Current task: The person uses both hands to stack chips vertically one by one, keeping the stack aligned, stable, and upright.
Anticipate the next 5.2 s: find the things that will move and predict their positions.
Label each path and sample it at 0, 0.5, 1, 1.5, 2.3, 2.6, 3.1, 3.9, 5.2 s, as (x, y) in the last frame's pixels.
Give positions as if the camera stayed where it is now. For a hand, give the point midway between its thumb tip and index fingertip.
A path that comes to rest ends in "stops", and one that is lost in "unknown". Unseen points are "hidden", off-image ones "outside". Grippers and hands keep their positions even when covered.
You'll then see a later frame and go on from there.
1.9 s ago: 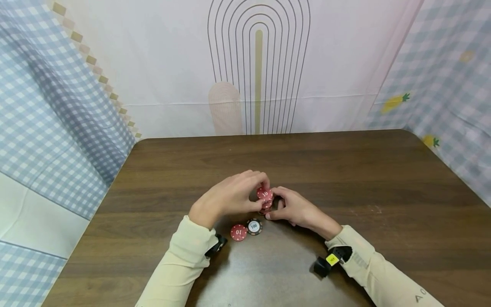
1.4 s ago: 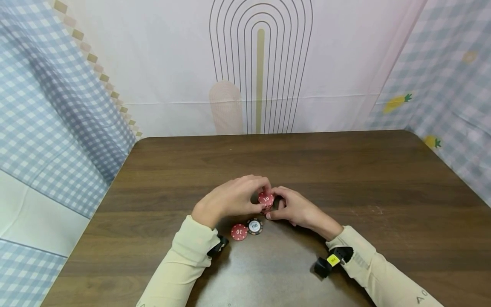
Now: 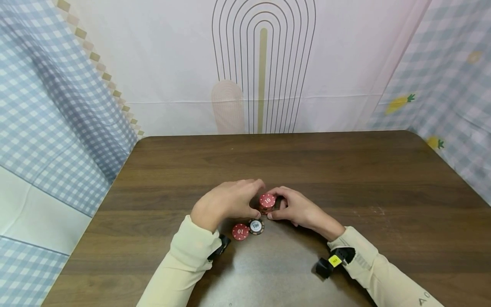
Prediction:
black and white poker chip marked 100: (256, 226) (256, 226) (260, 225) (260, 223) (251, 216) (248, 212) (248, 201) (259, 188) (268, 200)
left hand: (262, 205) (258, 220) (260, 226) (259, 228) (249, 220) (246, 214) (249, 203) (258, 190) (269, 204)

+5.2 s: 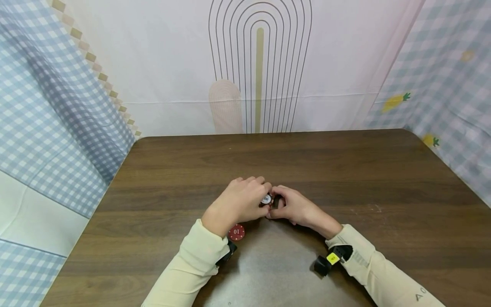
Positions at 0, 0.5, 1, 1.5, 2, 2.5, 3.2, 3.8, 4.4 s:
red poker chip marked 10: (236, 232) (236, 232) (236, 232) (236, 240) (234, 239) (233, 236) (239, 205) (255, 194) (261, 181)
left hand: (268, 203) (247, 220) (237, 228) (241, 230) (243, 230) (238, 228) (237, 205) (251, 193) (263, 182)

